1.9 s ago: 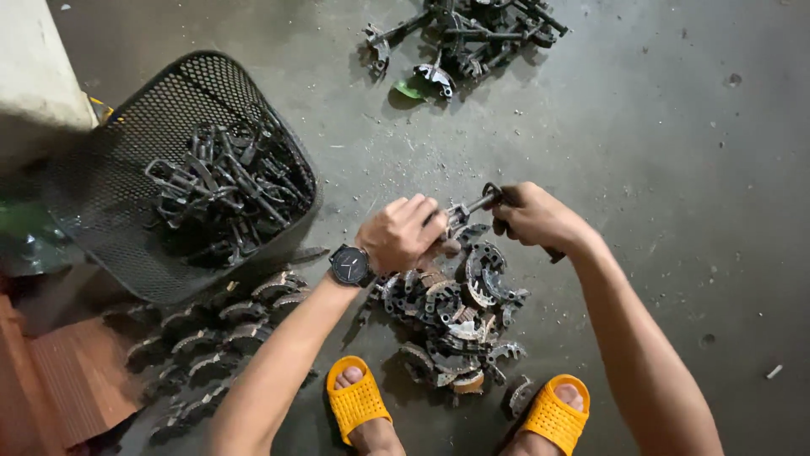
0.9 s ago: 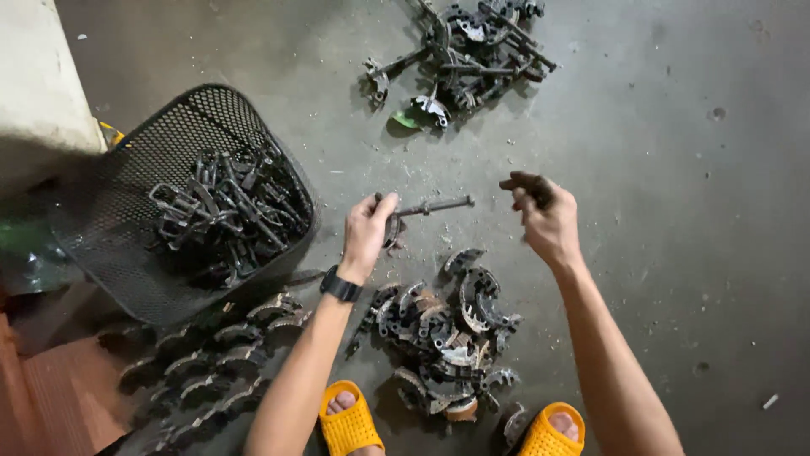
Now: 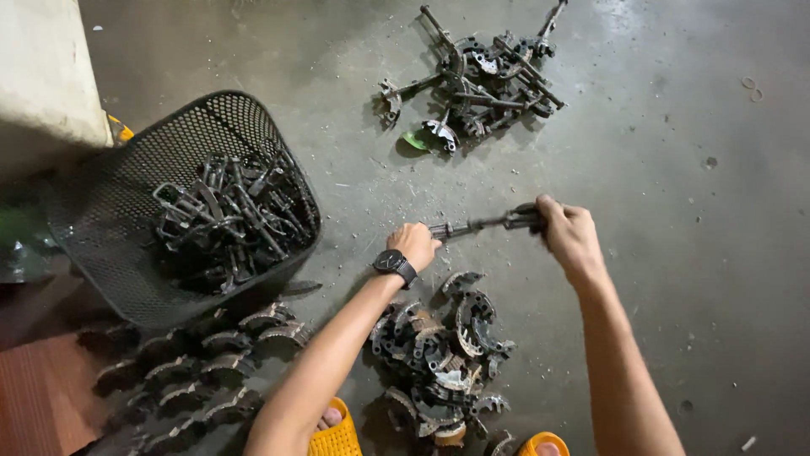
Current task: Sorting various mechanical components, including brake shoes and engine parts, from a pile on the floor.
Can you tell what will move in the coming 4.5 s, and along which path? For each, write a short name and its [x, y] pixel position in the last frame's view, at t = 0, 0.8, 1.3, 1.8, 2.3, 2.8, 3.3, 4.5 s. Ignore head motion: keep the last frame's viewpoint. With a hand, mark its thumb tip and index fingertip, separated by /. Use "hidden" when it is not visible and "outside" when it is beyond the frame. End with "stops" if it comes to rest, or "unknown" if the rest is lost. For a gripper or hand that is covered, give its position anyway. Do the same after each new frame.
dark metal screw clamp tool: [516, 219] [524, 212] [527, 234] [510, 216] [506, 219] [519, 227] [521, 233] [490, 240]
dark metal screw clamp: [449, 231] [430, 198] [455, 210] [425, 225] hidden hidden hidden hidden
curved brake shoe: [415, 237] [430, 219] hidden hidden hidden hidden hidden hidden
dark metal screw clamp: hidden hidden hidden hidden hidden hidden [443, 173] [440, 230]
curved brake shoe: hidden hidden hidden hidden hidden hidden [442, 198] [404, 242]
left hand: [440, 243]/[426, 243] [433, 237]/[426, 234] [453, 221]/[438, 199] [431, 247]/[417, 246] [339, 203]/[311, 158] [450, 150]/[458, 135] [454, 181]/[457, 176] [426, 252]/[408, 215]
right hand: [544, 199]/[529, 211] [527, 218]/[525, 217] [522, 241]/[539, 230] [517, 230]/[536, 190] [516, 223]/[537, 195] [522, 224]/[543, 201] [523, 232]/[535, 199] [475, 234]/[468, 242]

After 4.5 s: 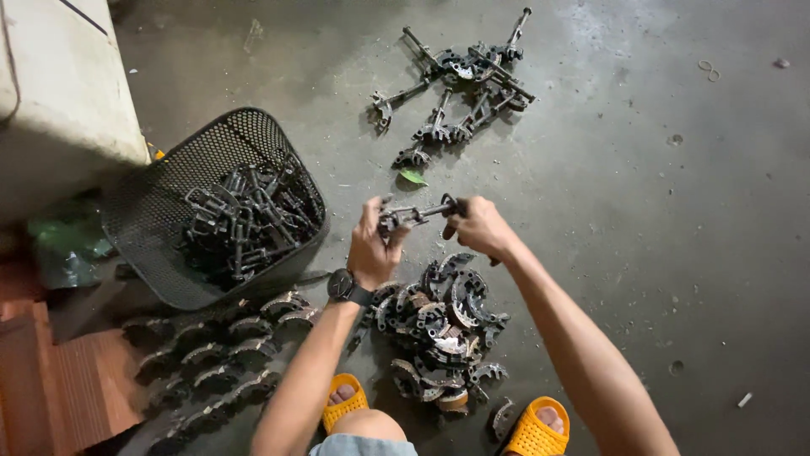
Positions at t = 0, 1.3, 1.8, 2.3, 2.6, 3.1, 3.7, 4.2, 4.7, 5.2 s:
dark metal screw clamp tool: [466, 223] [490, 212] [485, 201] [483, 193] [535, 213] [508, 234] [504, 226] [486, 216] [476, 221] [491, 213]
dark metal screw clamp: [418, 214] [448, 213] [448, 191] [466, 169] stops
curved brake shoe: [385, 224] [430, 216] [418, 210] [437, 184] [415, 240] hidden hidden hidden hidden hidden
dark metal screw clamp: hidden hidden hidden hidden hidden hidden [406, 180] [434, 210] [415, 207] [415, 205]
curved brake shoe: [410, 158] [410, 158] [410, 158] [410, 158] [410, 158] [414, 154] [380, 194] [406, 226] [385, 211] [390, 228]
left hand: [402, 228]/[389, 203] [441, 216]/[435, 214] [430, 208]/[419, 210] [440, 185]/[431, 183] [414, 244]/[411, 235] [417, 175]/[424, 160] [371, 189]/[388, 196] [418, 232]/[415, 222] [396, 205]/[394, 204] [378, 212]/[395, 222]
right hand: [452, 218]/[447, 227] [468, 214]/[485, 187] [471, 221]/[473, 228] [487, 201]/[487, 195] [540, 198]/[541, 191] [505, 238]/[534, 213] [490, 227]/[494, 219] [470, 211]/[466, 209] [464, 209]/[468, 220] [479, 203]/[473, 200]

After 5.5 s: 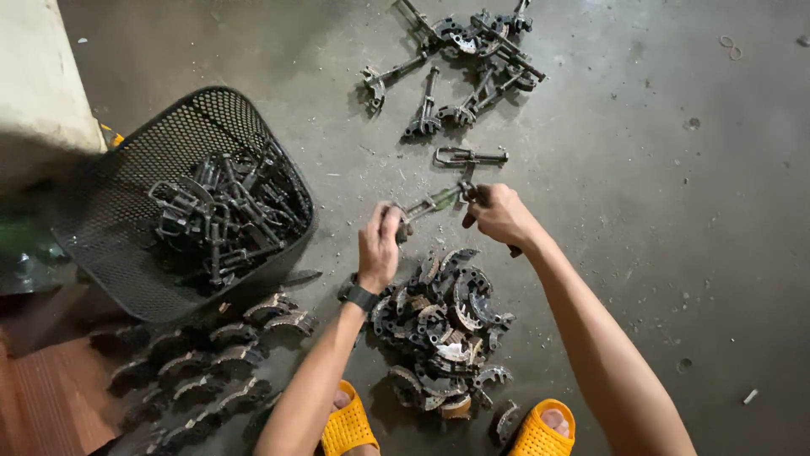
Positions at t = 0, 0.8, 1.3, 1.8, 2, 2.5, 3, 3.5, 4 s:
dark metal screw clamp tool: [485, 213] [479, 194] [500, 228] [499, 227] [488, 216] [493, 213] [500, 227] [498, 215] [516, 170]
dark metal screw clamp: [429, 204] [435, 199] [449, 228] [451, 221] [448, 214] [465, 217] [445, 228] [452, 207] [465, 186]
curved brake shoe: [399, 224] [410, 233] [424, 249] [425, 240] [423, 231] [448, 233] [414, 222] [425, 200] [444, 179]
left hand: [390, 209]/[398, 219] [388, 195]/[407, 225] [443, 252]/[424, 233] [444, 246]/[424, 227] [436, 229]/[424, 221] [457, 229]/[441, 226] [426, 216]/[419, 222] [440, 188]/[430, 202] [446, 179]/[436, 202]
right hand: [477, 206]/[468, 206] [477, 190]/[474, 193] [481, 226]/[488, 237] [480, 221]/[486, 228] [480, 212]/[479, 215] [487, 213]/[485, 213] [486, 209]/[472, 200] [467, 228]/[483, 203] [526, 185]/[515, 180]

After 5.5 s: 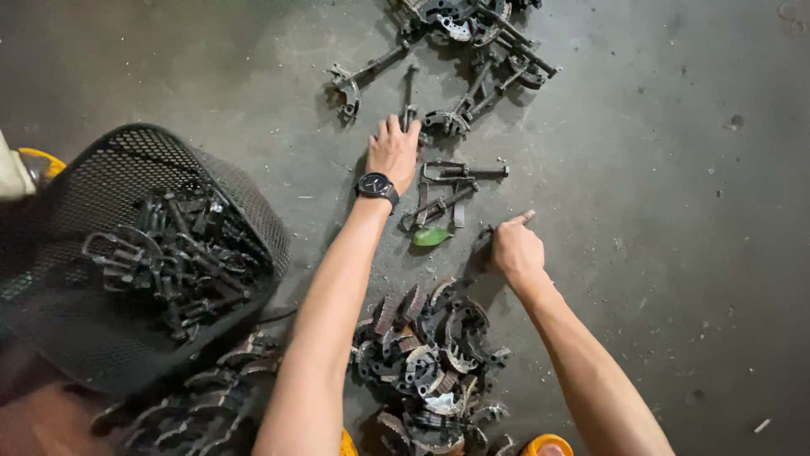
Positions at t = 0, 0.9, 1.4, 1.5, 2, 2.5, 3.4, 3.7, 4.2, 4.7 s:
dark metal screw clamp tool: [497, 241] [490, 235] [481, 231] [473, 233] [495, 262] [499, 245] [475, 208] [467, 203] [540, 226] [513, 252]
dark metal screw clamp: [409, 101] [415, 244] [418, 266] [415, 262] [417, 252] [446, 223] [444, 193] [461, 184] [456, 189] [456, 189]
curved brake shoe: [405, 136] [372, 278] [380, 312] [374, 307] [370, 267] [409, 237] [413, 225] [422, 217] [420, 316] hidden
left hand: [405, 142]/[411, 124] [391, 259]/[391, 247] [408, 295]/[388, 249] [402, 286]/[376, 253] [384, 246]/[376, 254] [411, 198]/[415, 227] [428, 205]/[417, 215] [421, 211]/[426, 223] [412, 319]/[412, 309] [377, 158]/[357, 137]
right hand: [502, 248]/[537, 211] [474, 225]/[462, 217] [471, 235]/[471, 239] [467, 236]/[459, 236] [478, 239]/[472, 220] [466, 242]/[484, 219] [475, 229]/[491, 243] [467, 224]/[484, 237] [527, 221]/[530, 208] [515, 239]/[539, 210]

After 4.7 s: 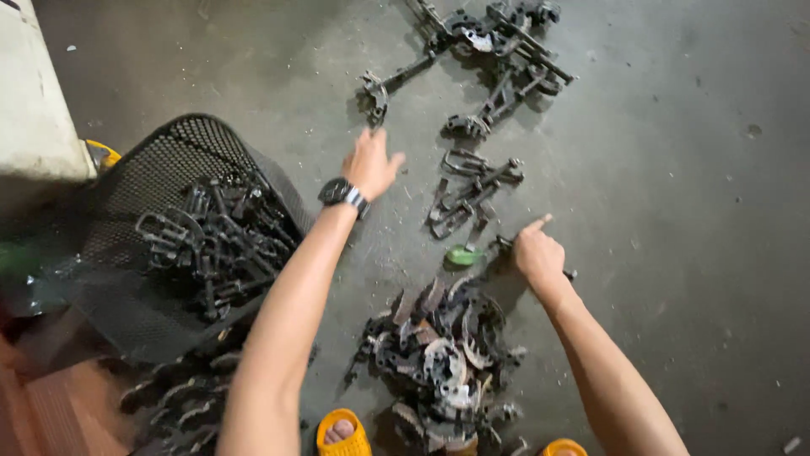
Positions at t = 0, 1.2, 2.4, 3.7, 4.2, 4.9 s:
dark metal screw clamp tool: [526, 253] [515, 234] [491, 233] [488, 272] [491, 231] [530, 230]
dark metal screw clamp: [404, 76] [407, 218] [443, 243] [444, 259] [446, 208] [450, 168]
curved brake shoe: [376, 99] [366, 241] [402, 277] [416, 253] [424, 222] [430, 204]
left hand: [399, 157]/[381, 139] [374, 230]/[377, 232] [429, 270]/[411, 240] [431, 243]/[423, 252] [435, 230]/[421, 222] [432, 198]/[436, 211]
right hand: [528, 241]/[552, 213] [511, 225]/[521, 213] [480, 230]/[484, 233] [461, 279]/[463, 255] [492, 240]/[493, 244] [534, 212]/[528, 229]

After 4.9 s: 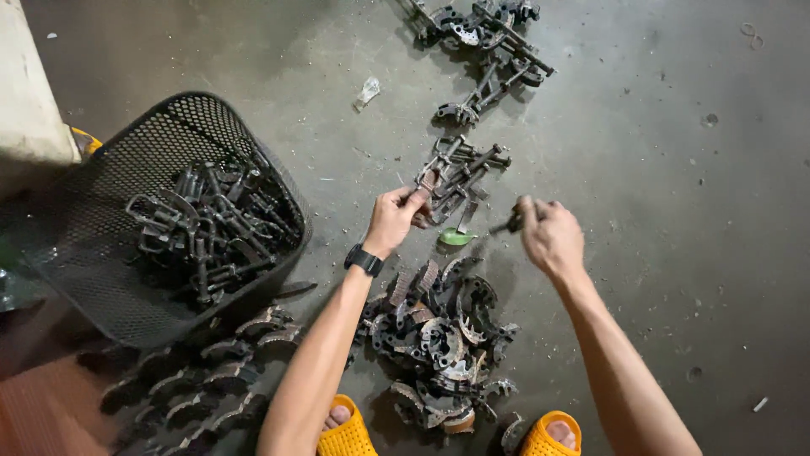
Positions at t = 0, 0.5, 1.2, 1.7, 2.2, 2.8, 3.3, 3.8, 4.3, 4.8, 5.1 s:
dark metal screw clamp tool: [519, 220] [507, 169] [524, 237] [510, 240] [507, 242] [499, 241] [493, 222] [497, 237] [496, 238] [499, 232] [503, 226]
dark metal screw clamp: [471, 155] [471, 155] [471, 155] [471, 155] [471, 155] [471, 155] [471, 155] [471, 155] [486, 154] [484, 185] [241, 182]
dark metal screw clamp: [438, 162] [440, 149] [432, 153] [449, 148] [468, 153] [470, 150] [165, 187] hidden hidden hidden hidden
curved brake shoe: [421, 196] [416, 184] [428, 316] hidden hidden hidden hidden hidden hidden hidden hidden
left hand: [422, 191]/[426, 203] [410, 190]/[420, 193] [412, 316]/[418, 287] [465, 187]/[416, 137] [469, 202]/[455, 166] [456, 192]/[439, 176] [179, 217]/[149, 208] [451, 200]/[447, 197] [468, 182]/[470, 174] [458, 191]/[455, 183] [226, 213]/[226, 199]
right hand: [523, 203]/[516, 220] [529, 176]/[516, 183] [520, 231]/[540, 196] [510, 228]/[533, 201] [498, 231]/[526, 209] [498, 231]/[525, 210] [504, 218]/[530, 198] [499, 226]/[530, 201] [498, 228]/[528, 205] [504, 226]/[532, 203] [505, 232]/[541, 201]

